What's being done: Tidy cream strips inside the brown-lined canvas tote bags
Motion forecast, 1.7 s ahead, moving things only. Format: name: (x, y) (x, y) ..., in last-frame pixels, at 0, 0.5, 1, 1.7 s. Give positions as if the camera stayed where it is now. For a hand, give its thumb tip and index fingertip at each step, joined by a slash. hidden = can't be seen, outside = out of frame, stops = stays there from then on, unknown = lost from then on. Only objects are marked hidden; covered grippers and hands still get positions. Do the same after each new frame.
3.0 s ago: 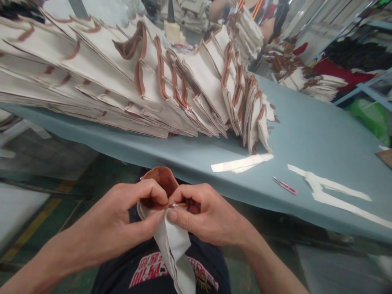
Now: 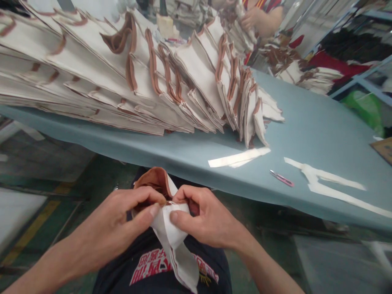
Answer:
brown-lined canvas tote bag: (164, 219) (177, 217) (170, 218) (153, 215)
left hand: (160, 203)/(160, 217) (175, 200)/(155, 219) (169, 215)/(163, 230) (155, 215)/(142, 225)
right hand: (170, 217)/(177, 216) (181, 210)/(185, 216) (184, 223)/(186, 223) (165, 222)/(171, 234)

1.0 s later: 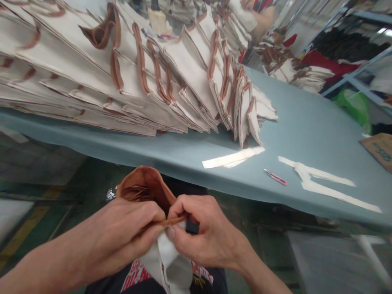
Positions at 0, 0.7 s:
brown-lined canvas tote bag: (158, 227) (138, 226)
left hand: (157, 224)/(150, 241) (138, 227)/(128, 236)
right hand: (173, 232)/(175, 233) (151, 233)/(158, 246)

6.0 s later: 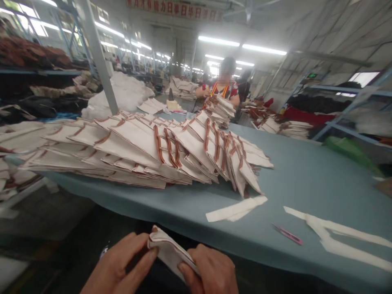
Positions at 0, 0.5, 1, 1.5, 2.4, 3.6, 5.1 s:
brown-lined canvas tote bag: (173, 253) (183, 282) (205, 258) (205, 266) (192, 276) (190, 280) hidden
left hand: (158, 248)/(156, 261) (183, 262)/(181, 279) (208, 274)/outside (206, 263)/(210, 279) (193, 266)/(203, 285) (192, 261)/(185, 289) unknown
right hand: (185, 265)/(187, 266) outside (209, 268)/(214, 278) (212, 257)/(211, 266) (198, 263)/(197, 272) (184, 258)/(194, 267) unknown

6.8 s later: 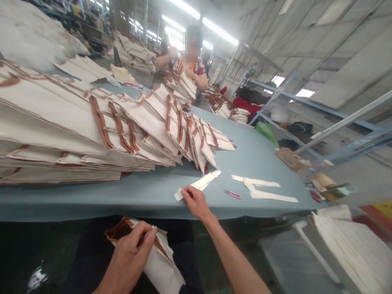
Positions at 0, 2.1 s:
brown-lined canvas tote bag: (154, 257) (189, 215)
long cream strip: (198, 184) (215, 174)
left hand: (155, 228)/(151, 244) (193, 192)/(197, 184)

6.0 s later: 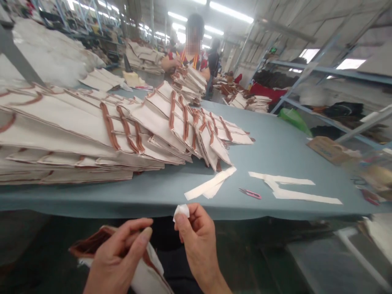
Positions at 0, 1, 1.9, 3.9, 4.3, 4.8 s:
brown-lined canvas tote bag: (138, 270) hidden (126, 227) (164, 262) (157, 247) (159, 267)
long cream strip: hidden (143, 225) (183, 174) (152, 183) stops
folded white fabric strip: (181, 212) (173, 213) (234, 166) (153, 252) (164, 262) (185, 236)
right hand: (175, 212)/(178, 223) (184, 200)/(185, 209) (234, 162)/(237, 165) (220, 259)/(214, 251) (165, 271)/(158, 259) (183, 222)/(181, 237)

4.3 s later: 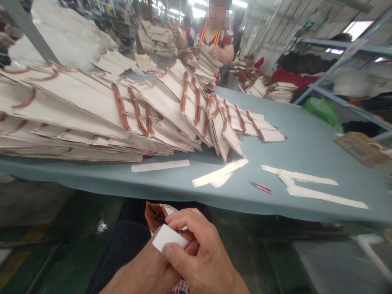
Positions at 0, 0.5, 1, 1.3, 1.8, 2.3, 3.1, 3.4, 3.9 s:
brown-lined canvas tote bag: (162, 225) (164, 242) (136, 253) (145, 250) (151, 255) (157, 251) (157, 248) (161, 247) (157, 249)
folded white fabric strip: (168, 239) (191, 218) (152, 248) (160, 243) (171, 242) (172, 234) (174, 227) (178, 229) (170, 231)
left hand: (191, 254)/(206, 269) (163, 226)/(159, 247) (124, 240)/(136, 248) (146, 237)/(153, 237) (155, 231)/(156, 243) (162, 221)/(174, 229) (161, 223)/(169, 229) (163, 225)/(167, 234) (155, 230)/(171, 230)
right hand: (170, 247)/(164, 236) (189, 205)/(186, 219) (149, 241)/(153, 257) (155, 236)/(161, 251) (161, 235)/(170, 246) (165, 225)/(171, 239) (163, 221)/(172, 232) (163, 221)/(173, 232) (162, 224)/(170, 239)

